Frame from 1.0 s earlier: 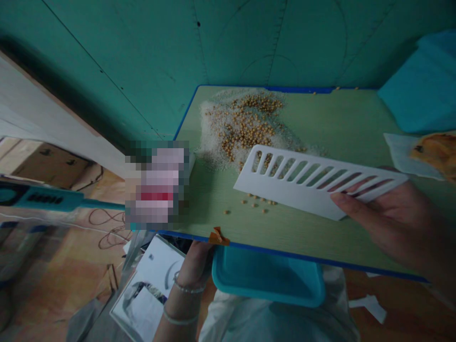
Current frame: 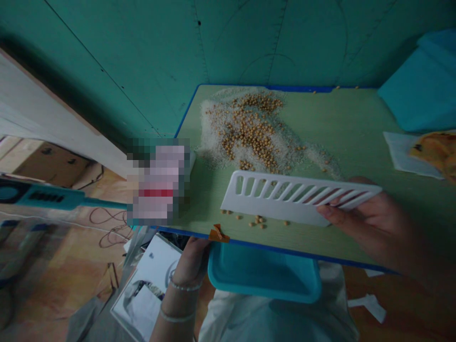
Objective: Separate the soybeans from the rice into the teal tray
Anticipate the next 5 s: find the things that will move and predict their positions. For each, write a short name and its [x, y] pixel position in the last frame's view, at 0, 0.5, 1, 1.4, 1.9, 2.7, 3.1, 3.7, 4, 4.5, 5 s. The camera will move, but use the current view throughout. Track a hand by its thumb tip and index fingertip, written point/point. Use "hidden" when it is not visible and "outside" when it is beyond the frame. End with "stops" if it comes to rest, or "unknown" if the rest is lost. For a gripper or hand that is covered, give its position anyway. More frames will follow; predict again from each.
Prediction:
white slotted plastic scraper: [296, 198] [278, 194] [286, 205] [288, 210] [288, 213] [288, 214] [288, 214] [291, 217] [291, 218] [296, 227] [300, 230]
teal plastic tray: [264, 273] [259, 271] [263, 272] [273, 278] [277, 281] [280, 281] [275, 278] stops
left hand: [217, 234]/[216, 224] [213, 236]/[212, 224] [215, 235]/[216, 223] [225, 236]/[226, 225] [227, 238]/[228, 226] [230, 237]/[230, 223] [224, 236]/[225, 225] [219, 236]/[220, 226] stops
right hand: [315, 206]/[319, 205] [301, 196]/[302, 194] [309, 205]/[310, 202] [313, 214]/[310, 205] [313, 217]/[308, 207] [315, 218]/[310, 206] [317, 220]/[310, 208] [317, 222]/[312, 208] [317, 222]/[310, 211] [322, 223]/[315, 219] [329, 228]/[320, 224]

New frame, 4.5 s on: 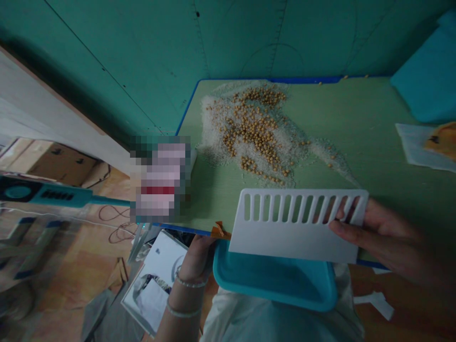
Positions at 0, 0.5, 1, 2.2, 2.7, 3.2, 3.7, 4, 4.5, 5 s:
white slotted plastic scraper: [299, 224] [303, 228] [353, 140] [338, 162] [341, 161] [332, 169] [333, 168] [331, 171] [333, 169] [328, 177]
teal plastic tray: [274, 276] [275, 277] [280, 278] [288, 275] stops
left hand: [221, 233]/[222, 221] [220, 233]/[221, 220] [227, 234]/[226, 222] [232, 229]/[230, 219] [233, 227]/[230, 221] [231, 227]/[230, 220] stops
right hand: [327, 221]/[320, 216] [335, 226]/[324, 222] [374, 144]/[382, 115] [364, 160]/[364, 142] [364, 159]/[367, 141] [360, 164]/[358, 147] [360, 167]/[357, 151] [358, 168]/[353, 153] [359, 168]/[354, 151] [356, 173]/[349, 160]

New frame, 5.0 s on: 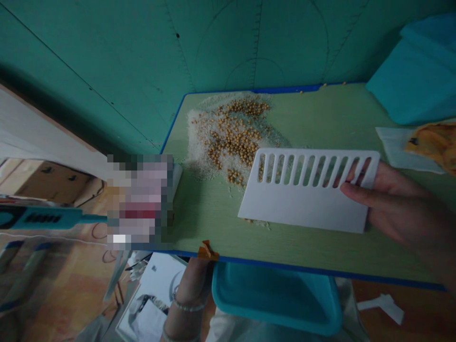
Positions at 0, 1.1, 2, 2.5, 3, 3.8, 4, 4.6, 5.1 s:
white slotted plastic scraper: [310, 189] [297, 201] [291, 210] [294, 231] [303, 237] [302, 194] [309, 173] [300, 185] [291, 186]
right hand: [335, 185]/[329, 171] [325, 195]/[318, 184] [321, 205]/[320, 203] [326, 232]/[319, 230] [340, 258]/[322, 244] [331, 205]/[330, 193] [332, 183]/[331, 164] [326, 189]/[321, 176] [316, 191]/[312, 179]

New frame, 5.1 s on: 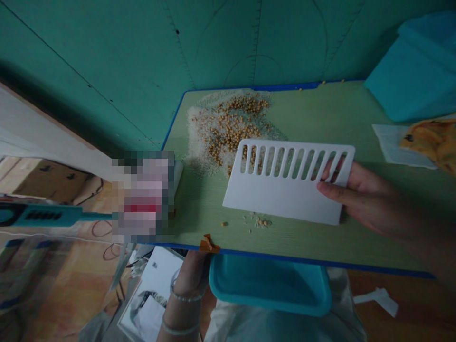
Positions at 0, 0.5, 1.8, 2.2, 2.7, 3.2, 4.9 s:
white slotted plastic scraper: [289, 181] [266, 188] [324, 208] [333, 191] [329, 196] [329, 205] [306, 250]
teal plastic tray: [270, 283] [256, 284] [272, 289] stops
left hand: [213, 240]/[213, 231] [206, 246]/[207, 235] [217, 245]/[215, 232] [218, 245]/[216, 232] [219, 247]/[215, 231] [219, 248]/[215, 236] [219, 243]/[218, 234]
right hand: [312, 185]/[309, 174] [289, 188]/[293, 182] [351, 218]/[346, 199] [359, 196]/[356, 174] [358, 202]/[348, 182] [354, 208]/[343, 189] [320, 283]/[321, 287]

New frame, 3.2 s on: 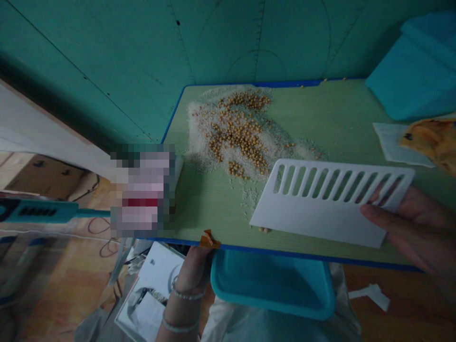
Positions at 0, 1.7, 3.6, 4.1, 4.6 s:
white slotted plastic scraper: [331, 201] [308, 245] [431, 144] [417, 156] [405, 167]
left hand: [220, 243]/[215, 232] [220, 238]/[219, 229] [216, 235]/[216, 227] stops
right hand: [357, 203]/[345, 185] [322, 277]/[323, 281] [436, 171]/[455, 151] unknown

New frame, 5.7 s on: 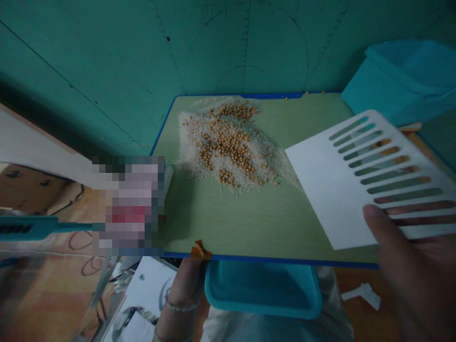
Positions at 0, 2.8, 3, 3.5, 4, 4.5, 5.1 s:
white slotted plastic scraper: hidden [336, 216] [331, 220] [324, 223] [300, 216] [267, 208] [265, 225]
teal plastic tray: [263, 289] [262, 289] [262, 289] [262, 288] [251, 285] stops
left hand: [210, 247]/[205, 239] [212, 253]/[208, 238] [209, 251]/[207, 238] [208, 250]/[206, 235] [200, 249]/[200, 238] stops

